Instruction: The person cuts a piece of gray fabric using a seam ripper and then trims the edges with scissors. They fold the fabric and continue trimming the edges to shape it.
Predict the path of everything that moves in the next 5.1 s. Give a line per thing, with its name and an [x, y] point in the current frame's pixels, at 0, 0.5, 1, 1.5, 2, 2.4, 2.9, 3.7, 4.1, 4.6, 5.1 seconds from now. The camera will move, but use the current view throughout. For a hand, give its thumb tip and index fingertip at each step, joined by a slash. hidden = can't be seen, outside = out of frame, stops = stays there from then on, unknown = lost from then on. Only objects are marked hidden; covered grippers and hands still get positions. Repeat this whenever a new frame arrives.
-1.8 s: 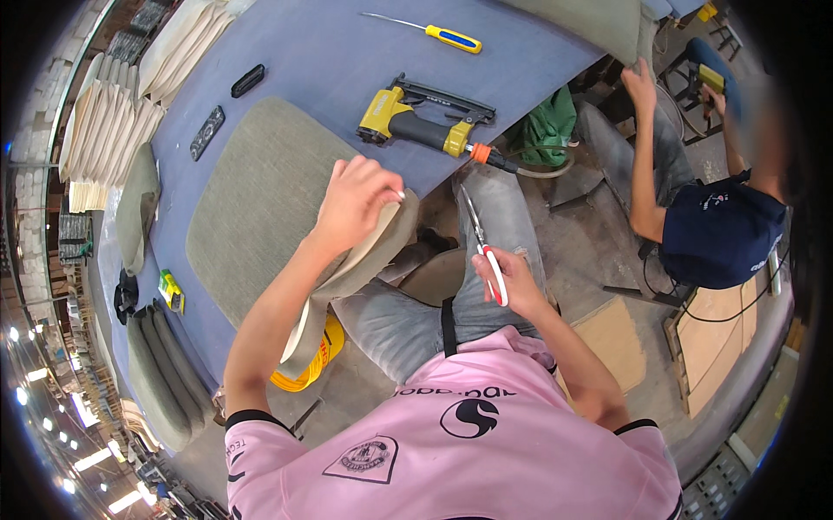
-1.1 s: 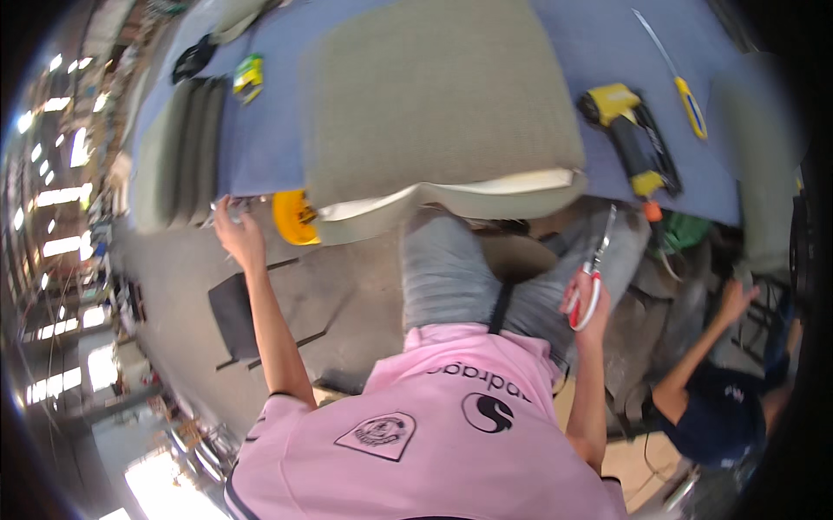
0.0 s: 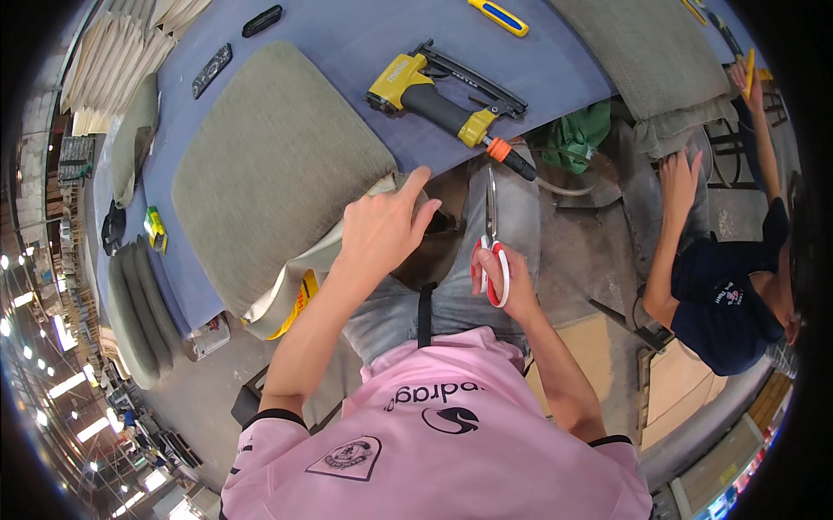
red and white scissors: [491, 242] [446, 280] [399, 270] [398, 263] [404, 251] [436, 246] [487, 236] [459, 245] [457, 235] [461, 231] [461, 217]
left hand: [434, 204]/[413, 203] [389, 209]/[380, 224] [386, 214]/[374, 235] [389, 222]/[377, 240] [389, 228]/[375, 247] [409, 278]/[393, 287] [382, 221]/[386, 195] [381, 205]/[388, 197] stops
right hand: [477, 253]/[475, 264] [431, 294]/[429, 313] [388, 278]/[377, 304] [389, 278]/[389, 306] [396, 265]/[400, 284] [426, 259]/[434, 282] [474, 252]/[478, 263] [453, 256]/[470, 275] [452, 250]/[473, 260] [457, 244]/[486, 258] [460, 235]/[489, 231]

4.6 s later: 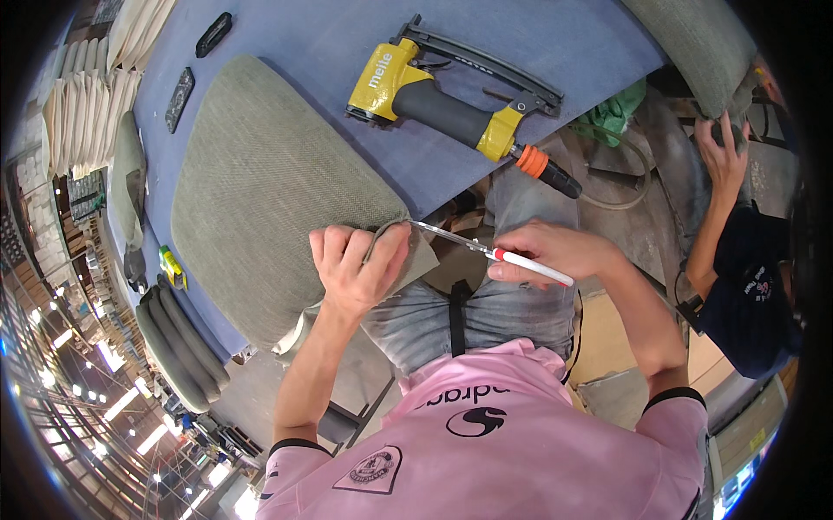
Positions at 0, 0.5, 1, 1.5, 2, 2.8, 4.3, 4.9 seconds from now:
red and white scissors: [491, 252] [489, 233] [485, 225] [499, 230] [523, 226] [501, 218] [455, 136] [475, 6]
yellow and black pneumatic staple gun: [446, 107] [446, 107] [446, 107] [446, 107] [446, 107] [446, 107] [446, 107] outside
left hand: [397, 229]/[401, 229] [393, 230]/[400, 231] [392, 231]/[399, 233] [370, 242]/[366, 243] [229, 366]/[225, 368] [293, 347]/[291, 350] [247, 334]/[255, 318] [267, 333]/[260, 326]
right hand: [488, 274]/[522, 277] [491, 260]/[523, 243] [490, 251]/[514, 235] [504, 255]/[527, 237] [524, 244]/[541, 227] [506, 237]/[522, 215] [457, 168]/[484, 119] outside

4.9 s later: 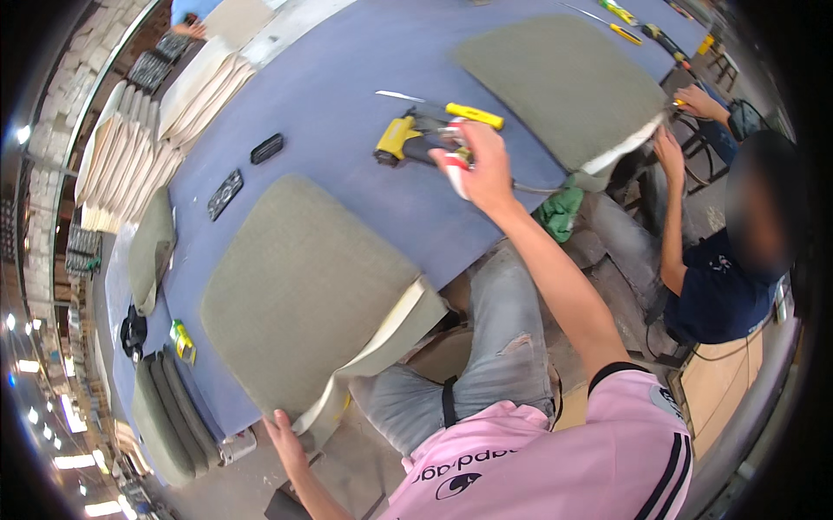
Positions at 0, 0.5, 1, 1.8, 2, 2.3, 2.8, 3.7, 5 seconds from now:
red and white scissors: [454, 156] [477, 337] [421, 365] [431, 364] [429, 361] [426, 367] stops
gray fabric-covered seat cushion: [308, 296] [333, 268] [332, 275] [319, 255] stops
left hand: [275, 410]/[265, 408] [334, 367]/[319, 367] [367, 394]/[366, 390] [343, 396]/[341, 380] [350, 389]/[353, 375] [342, 392]/[346, 379] [348, 391]/[351, 381] [333, 402]/[333, 383] [320, 391]/[313, 387]
right hand: [438, 151]/[454, 131] [463, 354]/[473, 340] [429, 387]/[445, 354] [425, 381]/[441, 370] [424, 377]/[438, 365] [422, 384]/[436, 370] stops

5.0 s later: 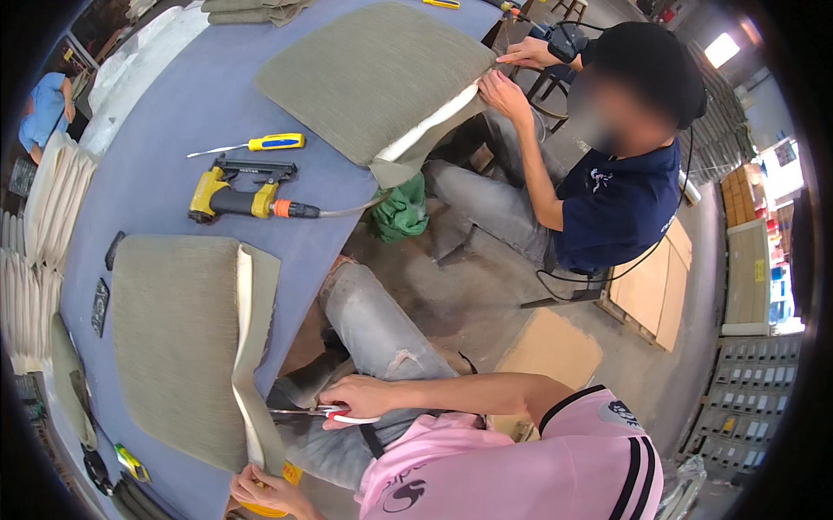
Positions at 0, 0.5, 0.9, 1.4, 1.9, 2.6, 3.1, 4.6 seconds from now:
red and white scissors: [325, 412] [320, 413] [271, 419] [252, 416] [251, 414] [254, 411] [261, 419] [309, 442]
left hand: [251, 468]/[244, 467] [273, 455]/[265, 458] [278, 452]/[270, 456] [277, 453]/[272, 456] [277, 455]/[273, 457] [277, 457]/[274, 458] [278, 457]/[272, 458] [278, 464]/[268, 467]
right hand: [329, 428]/[336, 408] [328, 431]/[320, 403] [287, 434]/[275, 396] [269, 431]/[254, 392] [267, 428]/[252, 388] [268, 423]/[254, 390] [276, 435]/[270, 398] [310, 457]/[336, 440]

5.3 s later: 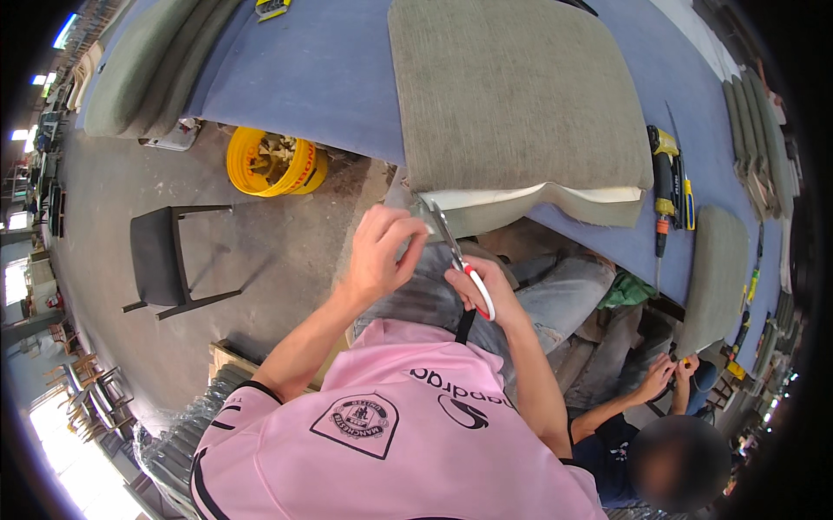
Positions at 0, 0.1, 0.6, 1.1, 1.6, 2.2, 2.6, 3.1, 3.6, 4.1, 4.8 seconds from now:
red and white scissors: [459, 260] [465, 274] [479, 296] [471, 305] [439, 291] [431, 287] [432, 271] [436, 266] [453, 286] [448, 270] [446, 232]
left hand: [414, 231]/[416, 223] [389, 226]/[385, 217] [299, 184]/[294, 170] [426, 224]/[415, 240] [411, 230]/[397, 249] [412, 233]/[396, 250] [413, 235]/[397, 250] [412, 236]/[398, 250] [413, 212]/[395, 177] [399, 202]/[394, 200] [404, 210]/[401, 207]
right hand: [444, 273]/[460, 288] [451, 287]/[463, 301] [463, 303]/[469, 317] [464, 310]/[463, 333] [431, 291]/[426, 324] [429, 287]/[422, 331] [454, 263]/[431, 313] [460, 253]/[442, 302] [453, 301]/[452, 330] [443, 277]/[454, 309] [436, 240]/[453, 259]

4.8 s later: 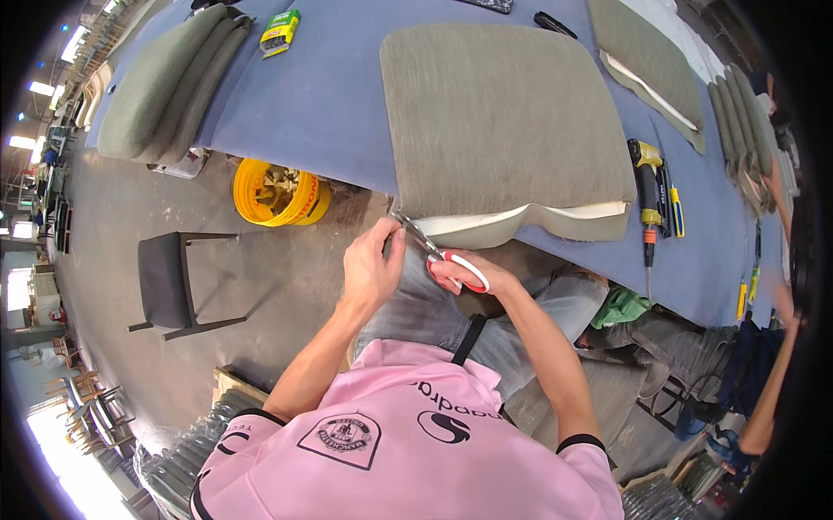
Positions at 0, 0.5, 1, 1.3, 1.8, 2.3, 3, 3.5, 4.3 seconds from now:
red and white scissors: [437, 255] [557, 272] [692, 276] stops
gray fabric-covered seat cushion: [502, 127] [502, 127] [518, 128] [504, 132] [575, 118] [588, 125] [630, 161] [622, 189] [625, 204]
left hand: [399, 236]/[396, 233] [287, 210]/[276, 189] [447, 225]/[454, 213] [187, 201]/[264, 93] [82, 53]/[125, 27] [750, 258]/[777, 261] [759, 295]/[776, 273] [753, 306]/[764, 321] [752, 334]/[765, 329]
right hand: [430, 263]/[447, 282] [542, 294]/[549, 270] [651, 263]/[687, 247] [644, 208]/[703, 167] [727, 274]/[766, 226] [697, 235]/[750, 206] [736, 285]/[764, 289] [735, 307]/[753, 303] [733, 323]/[754, 320]

